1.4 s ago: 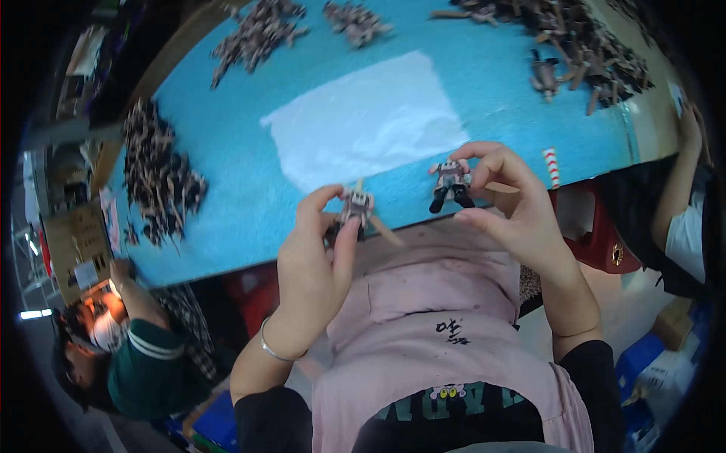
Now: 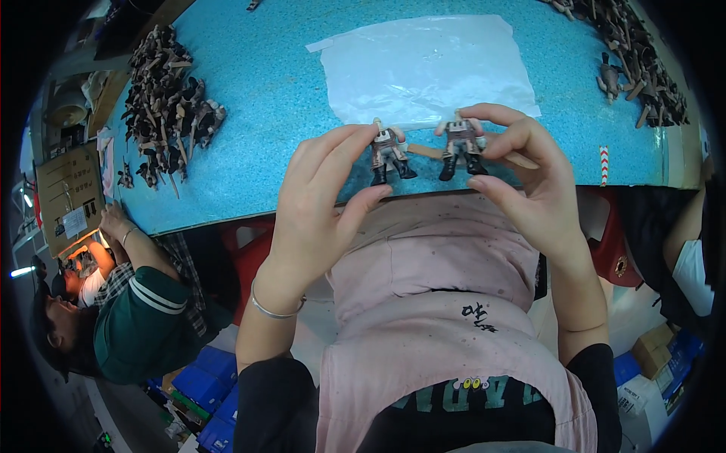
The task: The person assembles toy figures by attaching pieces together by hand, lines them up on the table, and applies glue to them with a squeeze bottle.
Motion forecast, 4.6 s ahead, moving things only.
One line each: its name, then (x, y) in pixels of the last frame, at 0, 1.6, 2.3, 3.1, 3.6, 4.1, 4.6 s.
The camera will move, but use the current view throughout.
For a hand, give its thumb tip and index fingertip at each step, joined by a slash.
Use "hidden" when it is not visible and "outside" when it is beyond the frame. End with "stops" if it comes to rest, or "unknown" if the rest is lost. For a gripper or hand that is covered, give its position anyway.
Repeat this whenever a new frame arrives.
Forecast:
headless toy figure with sword: (388, 152) (370, 155) stops
headless toy figure with sword: (461, 144) (420, 148) stops
headless toy figure with sword: (610, 77) (550, 82) (533, 115) (572, 123) (558, 124) (477, 147) (469, 158)
headless toy figure with sword: hidden (590, 113) (586, 136) (621, 134) (615, 143) (593, 158) (577, 182)
left hand: (376, 193)/(373, 132) (569, 45)/(553, 63) (545, 90)/(539, 102) (569, 142)/(583, 103) (537, 144)/(570, 105) (448, 181)/(483, 124) (456, 198)/(474, 130)
right hand: (473, 184)/(491, 159) (591, 129)/(596, 120) (592, 134)/(595, 118) (639, 139)/(625, 110) (626, 162)/(612, 123) (591, 199)/(590, 129) (575, 236)/(581, 142)

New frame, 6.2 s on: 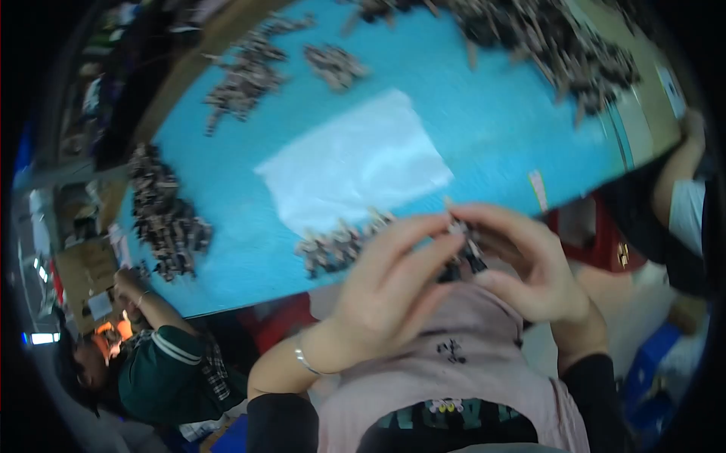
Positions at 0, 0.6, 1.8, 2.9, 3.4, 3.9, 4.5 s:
headless toy figure with sword: (462, 243) (189, 39) hidden hidden hidden hidden hidden
headless toy figure with sword: hidden hidden (421, 41) (450, 201) (422, 211) stops
headless toy figure with sword: hidden hidden (532, 69) (508, 139) (480, 195) (451, 203) (451, 203)
headless toy figure with sword: hidden hidden (475, 70) (475, 70) (475, 70) (475, 70) (491, 80)
left hand: (437, 282)/(453, 234) (198, 44)/(184, 33) (429, 44)/(427, 36) (443, 234)/(452, 180) (414, 246)/(419, 194) (410, 253)/(411, 200) (249, 264)/(244, 246)
right hand: (483, 277)/(462, 206) (470, 174)/(461, 147) (532, 88)/(533, 63) (517, 171)/(521, 125) (496, 230)/(486, 172) (488, 202)/(468, 165) (491, 98)/(476, 62)

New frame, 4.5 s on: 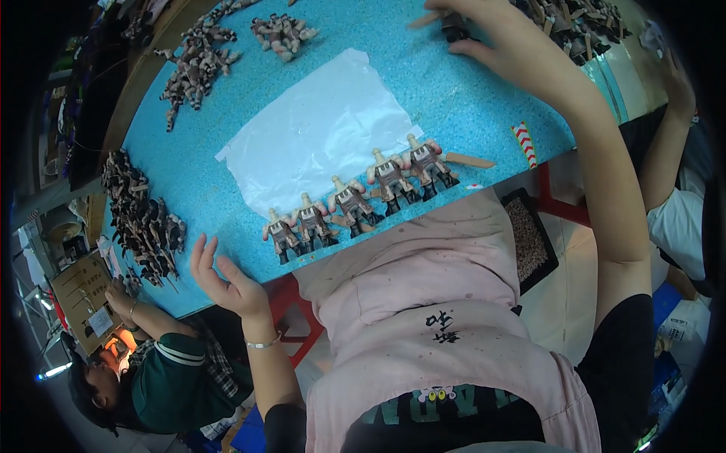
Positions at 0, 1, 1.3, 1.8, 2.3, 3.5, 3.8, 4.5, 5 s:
headless toy figure with sword: (455, 25) (491, 108) (498, 111) (489, 147) (455, 144) stops
white glue squeeze bottle: outside outside outside outside outside outside outside (271, 147) (273, 267)
left hand: (221, 255)/(214, 238) (221, 251)/(221, 236) (223, 250)/(222, 236) (225, 251)/(225, 238) (278, 242)/(258, 219) (183, 122)/(174, 115) (182, 113)/(171, 112) (159, 115)/(161, 111) (155, 116)/(169, 107)
right hand: (457, 44)/(435, 7) (510, 139)/(498, 96) (516, 139)/(498, 96) (514, 178)/(480, 126) (486, 199)/(460, 119) outside outside (337, 106)/(351, 70) (327, 237)/(344, 202)

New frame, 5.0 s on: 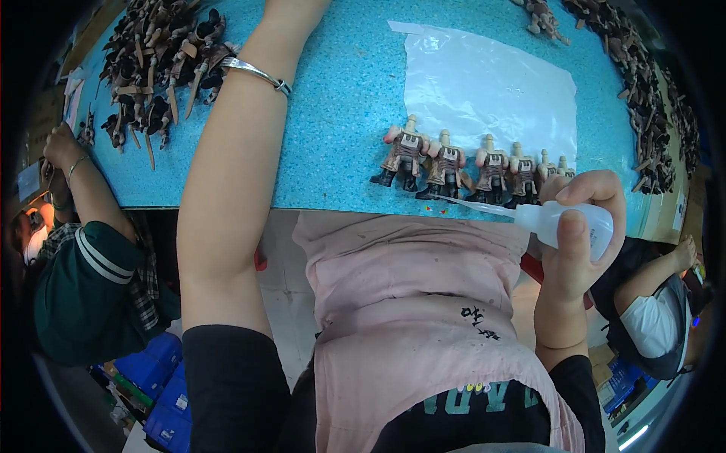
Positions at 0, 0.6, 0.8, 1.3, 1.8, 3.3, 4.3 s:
white glue squeeze bottle: (567, 225) (536, 206) (536, 206) (543, 212) (579, 233) (599, 239) (619, 251)
right hand: (557, 215)/(567, 192) (514, 198)/(533, 181) (513, 198)/(532, 183) (513, 207)/(533, 190) (559, 228)/(573, 214) (578, 227)/(588, 221) (607, 241)/(612, 235)

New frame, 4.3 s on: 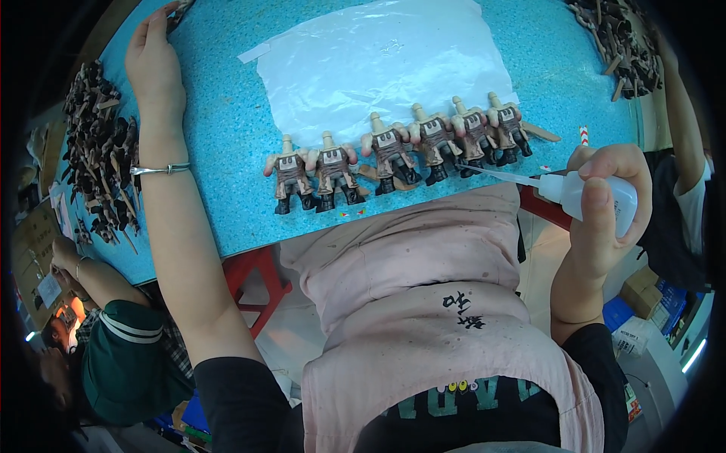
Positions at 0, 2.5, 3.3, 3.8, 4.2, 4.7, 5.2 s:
white glue squeeze bottle: (593, 198) (649, 197) (667, 179) hidden hidden hidden hidden
left hand: (149, 27)/(153, 9) (155, 17)/(173, 8) (165, 13)/(184, 8) (196, 7)/(200, 5) (201, 1)/outside outside outside
right hand: (578, 183)/(587, 171) (625, 180)/(626, 178) (634, 157)/(632, 155) unknown

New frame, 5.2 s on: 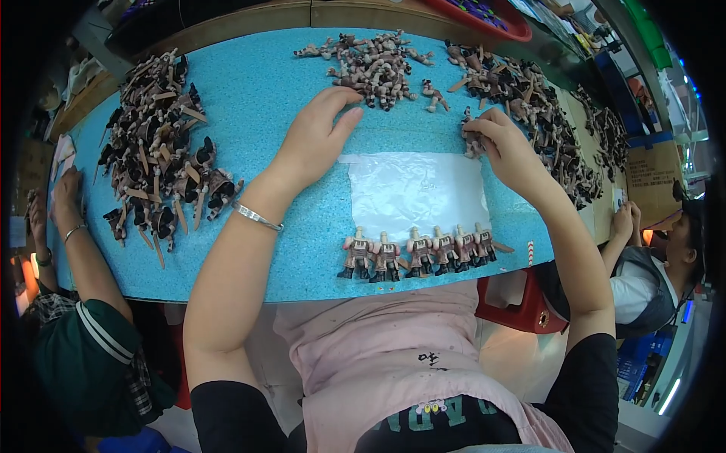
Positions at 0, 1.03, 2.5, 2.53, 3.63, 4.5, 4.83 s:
headless toy figure with sword: (358, 253) (358, 253) (297, 283) (304, 292) (383, 308) (384, 320) (393, 352)
small toy arm piece: (473, 142) (455, 178) (427, 302) (425, 304) (379, 321) (372, 329) (385, 366)
small grey toy limb pieces: (467, 122) (486, 137) (486, 137) (486, 137) (486, 137) (486, 137) hidden
left hand: (359, 113)/(356, 99) (352, 115)/(355, 103) (291, 308)/(287, 262) (302, 319)/(297, 273) (374, 336)/(377, 296) (364, 339)/(353, 317) (380, 350)/(379, 331)
right hand: (486, 145)/(469, 132) (452, 184)/(445, 174) (442, 307)/(429, 294) (440, 310)/(427, 296) (396, 328)/(388, 310) (419, 323)/(400, 321) (415, 347)/(411, 358)

